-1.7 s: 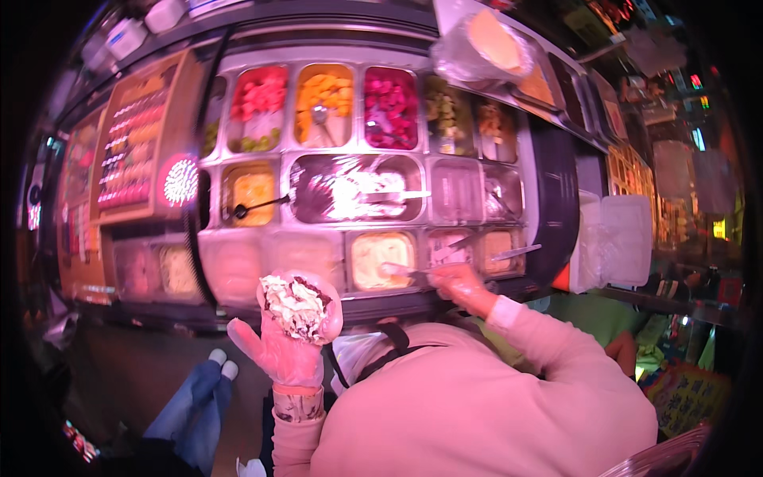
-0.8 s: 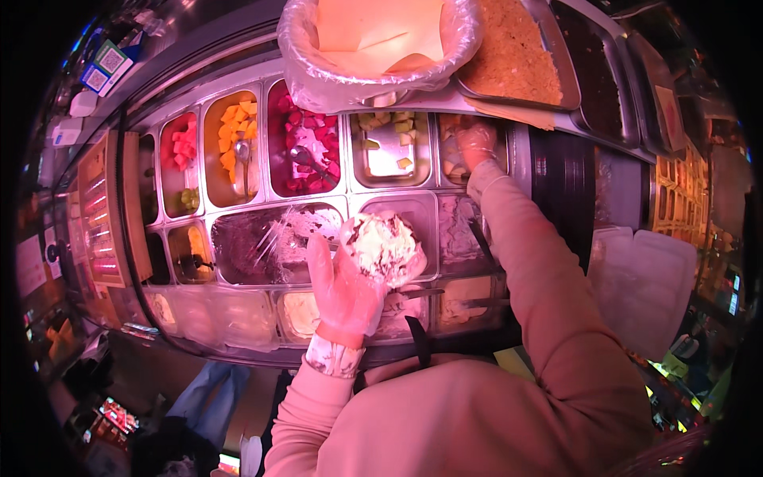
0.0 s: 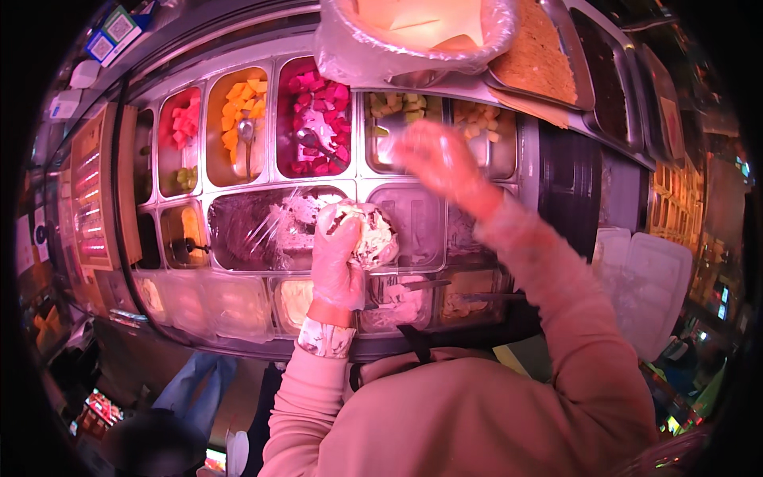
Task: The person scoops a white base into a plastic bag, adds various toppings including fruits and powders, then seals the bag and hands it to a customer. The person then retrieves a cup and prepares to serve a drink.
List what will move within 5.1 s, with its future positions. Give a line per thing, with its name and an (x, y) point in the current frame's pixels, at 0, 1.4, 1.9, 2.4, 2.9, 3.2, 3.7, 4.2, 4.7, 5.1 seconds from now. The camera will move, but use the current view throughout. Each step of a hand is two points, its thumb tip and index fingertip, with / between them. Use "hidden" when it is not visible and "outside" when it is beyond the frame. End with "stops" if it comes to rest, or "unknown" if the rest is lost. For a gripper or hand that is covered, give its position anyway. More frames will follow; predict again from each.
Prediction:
white mochi wrapper with cream filling: (364, 235) (324, 229) (321, 242) (309, 260) (294, 295) (280, 298) (243, 213) (293, 140) (296, 154) (252, 177)
metal spoon: (316, 144) (316, 144) (316, 144) (305, 146) (323, 132) (324, 121) (322, 130) (310, 114) (290, 138) (317, 115)
pale melon cubes: hidden (312, 230) (312, 240) (299, 263) (283, 294) (271, 298) (232, 214) hidden hidden hidden
pale green melon cubes: hidden hidden (336, 236) (324, 258) (305, 292) (292, 296) (255, 208) hidden hidden hidden
magenta dragon fruit cubes: hidden hidden hidden hidden hidden hidden hidden (294, 123) (298, 154) (258, 177)
left hand: (352, 222)/(349, 205) (335, 229)/(305, 203) (281, 233)/(305, 210) (262, 252)/(295, 230) (259, 281)/(281, 266) (239, 289)/(266, 269) (199, 215)/(227, 186) (250, 127)/(271, 112) (271, 148)/(291, 131) (238, 168)/(235, 151)
right hand: (400, 158)/(397, 151) (398, 100)/(390, 88) (339, 186)/(331, 172) (304, 161)/(311, 152) (321, 132)/(325, 133) (318, 118)/(317, 117) (320, 131)/(322, 124) (339, 160)/(328, 133) (326, 193)/(303, 152) (331, 155)/(331, 131)

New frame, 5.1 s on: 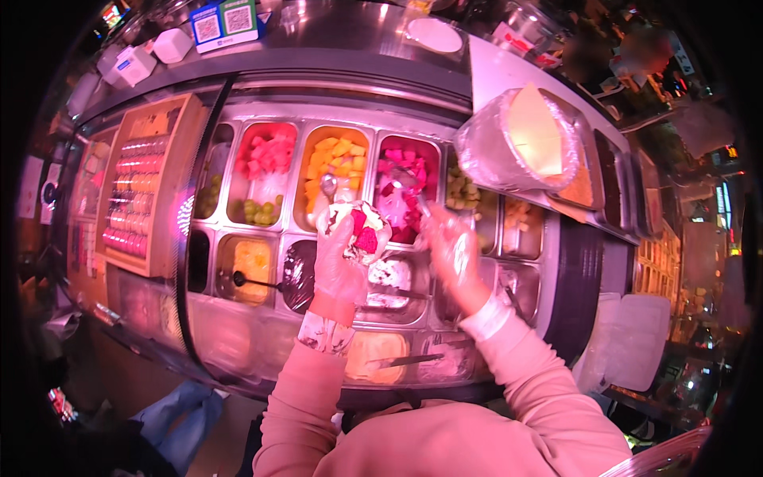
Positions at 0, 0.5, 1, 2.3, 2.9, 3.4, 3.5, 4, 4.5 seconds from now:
white mochi wrapper with cream filling: (356, 231) (308, 269) (295, 288) (325, 191) (274, 242) (276, 237) (276, 231) (270, 213) (268, 229)
metal spoon: (412, 191) (397, 206) stops
metal spoon: (329, 190) (331, 189) (329, 206) (337, 160) (344, 193) (325, 188) (325, 185) (338, 175) (325, 194)
magenta dragon fruit cubes: (362, 233) (312, 269) (299, 288) (328, 192) (278, 244) (282, 240) (282, 234) (273, 214) (271, 230)
yellow mango chunks: hidden hidden (319, 198) (310, 182) (261, 239) (266, 234) (266, 229) (257, 213) (255, 228)
left hand: (349, 220)/(338, 203) (279, 262)/(290, 247) (258, 281)/(278, 264) (296, 174)/(313, 162) (251, 237)/(258, 214) (243, 236)/(260, 213) (245, 229)/(261, 207) (237, 214)/(254, 191) (235, 231)/(251, 207)
right hand: (423, 227)/(422, 208) (324, 216)/(332, 209) (326, 211)/(329, 216) (374, 200)/(363, 166) (347, 196)/(354, 199) (330, 201)/(330, 203) (334, 199)/(331, 201) (340, 185)/(343, 190) (334, 201)/(331, 207)

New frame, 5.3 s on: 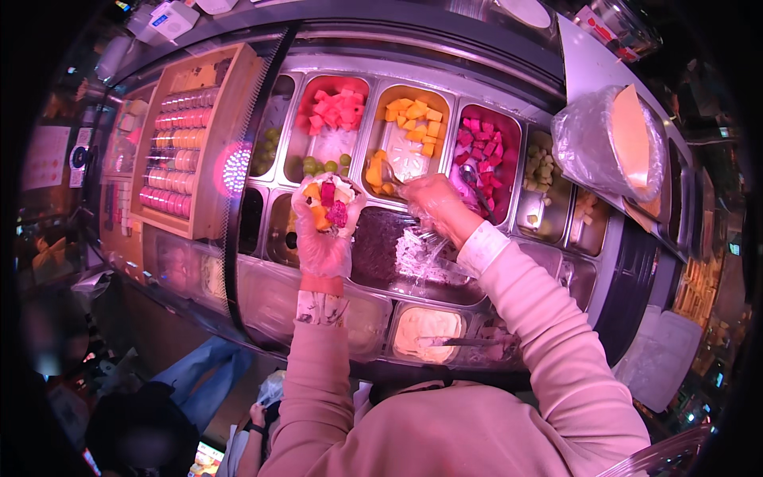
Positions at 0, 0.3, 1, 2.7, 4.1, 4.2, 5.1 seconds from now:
white mochi wrapper with cream filling: (330, 204) (337, 203) (378, 180) (308, 247) (374, 353) (378, 361) (391, 372)
metal spoon: (392, 178) (398, 170) (401, 157) hidden (406, 181) stops
magenta dragon fruit cubes: (333, 205) (341, 203) (381, 180) (308, 259) (372, 366) (379, 372) (391, 359)
yellow mango chunks: (316, 205) (324, 201) (362, 181) (293, 251) (352, 357) (359, 363) hidden
yellow mango chunks: (374, 173) (381, 160) (393, 162) (317, 234) (386, 341) (393, 346) (400, 330)
green grape: hidden hidden hidden (326, 153) (367, 351) (375, 358) (390, 342)
left hand: (294, 207)/(308, 181) (300, 203)/(317, 176) (334, 176)/(355, 154) (269, 248)/(293, 218) (331, 364)/(351, 316) (337, 370)/(357, 324) (361, 346)/(370, 311)
right hand: (400, 191)/(401, 196) (413, 184)/(411, 186) (423, 220)/(422, 182) (331, 157)/(324, 150) (391, 313)/(387, 308) (406, 319)/(399, 311) (427, 373)/(400, 323)

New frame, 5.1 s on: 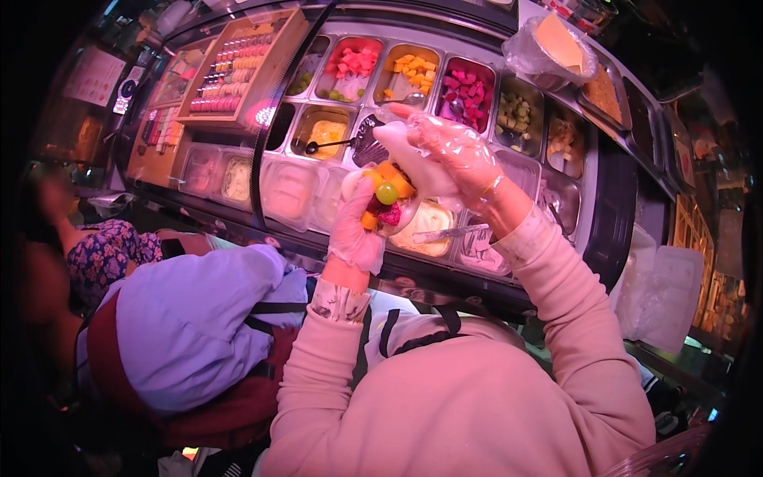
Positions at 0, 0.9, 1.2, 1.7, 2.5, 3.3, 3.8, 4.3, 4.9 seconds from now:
white mochi wrapper with cream filling: (385, 198) (411, 172) (414, 171) (406, 190) (421, 233) (425, 194) (431, 235) (417, 232) (395, 201)
magenta dragon fruit cubes: (386, 213) (386, 172) (393, 170) (389, 187) (401, 235) (407, 182) hidden hidden hidden
green grape: (386, 193) (416, 164) (423, 160) (413, 181) (430, 250) hidden hidden hidden hidden
left hand: (361, 182)/(372, 168) (348, 179)/(385, 147) (384, 195)/(402, 144) (401, 223)/(397, 158) (404, 250)/(406, 183) (398, 208)/(415, 158) (414, 233)/(436, 206) (378, 222)/(404, 200) (373, 216)/(368, 176)
right hand: (413, 129)/(394, 111) (389, 233)/(356, 195) (403, 246)/(382, 209) (448, 332)/(446, 288) (414, 192)/(414, 189) (471, 237)/(461, 214) (405, 199)/(406, 192) (385, 229)/(383, 222) (462, 229)/(467, 206)

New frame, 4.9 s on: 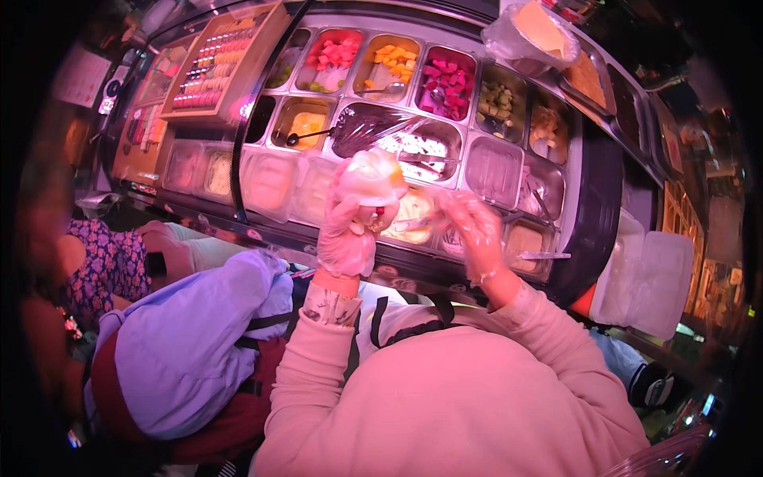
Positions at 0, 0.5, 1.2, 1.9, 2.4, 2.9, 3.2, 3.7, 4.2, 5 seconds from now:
white mochi wrapper with cream filling: (373, 186) (371, 179) (388, 184) (405, 152) (449, 179) (464, 175) (438, 192) (431, 214) (443, 203) (455, 197)
left hand: (350, 201)/(346, 162) (364, 196)/(353, 171) (395, 221)/(351, 163) (394, 202)/(394, 149) (477, 169)/(473, 131) (423, 161)/(457, 151) (431, 189)/(431, 162) (437, 217)/(432, 188) (452, 190)/(446, 177) (406, 176)/(449, 164)
right hand: (442, 212)/(447, 189) (414, 194)/(418, 188) (510, 156)/(479, 157) (378, 148)/(383, 108) (466, 166)/(451, 155) (519, 173)/(490, 144) (466, 181)/(467, 157) (444, 193)/(437, 182) (469, 183)/(460, 173) (513, 179)/(504, 154)

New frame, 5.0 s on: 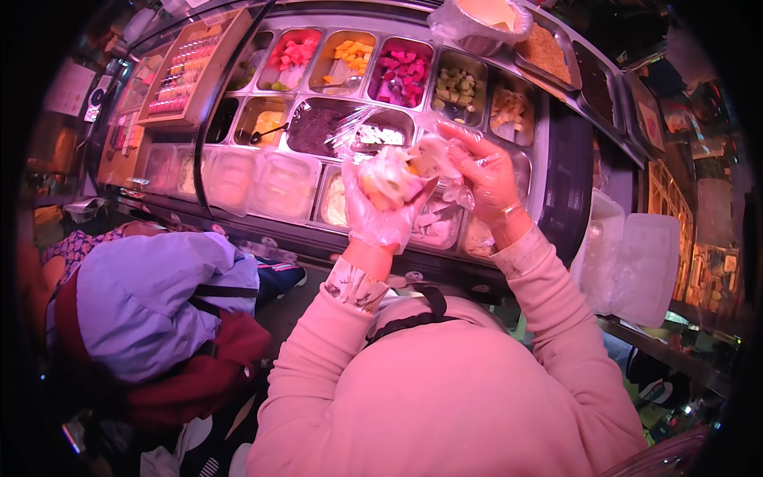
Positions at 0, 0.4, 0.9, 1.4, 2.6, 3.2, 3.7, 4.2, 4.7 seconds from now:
white mochi wrapper with cream filling: (391, 179) (431, 164) (443, 186) (444, 247) (401, 215) (419, 256) (434, 293) (425, 270) (402, 199)
left hand: (343, 163)/(388, 148) (354, 154)/(418, 120) (358, 156)/(440, 139) (396, 200)/(453, 193) (314, 161)/(405, 156) (401, 241)/(411, 221) (354, 284)/(411, 232) (375, 252)/(407, 217) (334, 177)/(384, 156)
right hand: (448, 155)/(438, 131) (430, 246)/(393, 212) (447, 292)/(416, 266) (460, 233)/(426, 220) (461, 143)/(435, 129) (451, 213)/(435, 214) (490, 246)/(455, 241) (441, 273)/(425, 250) (413, 159)/(402, 166)

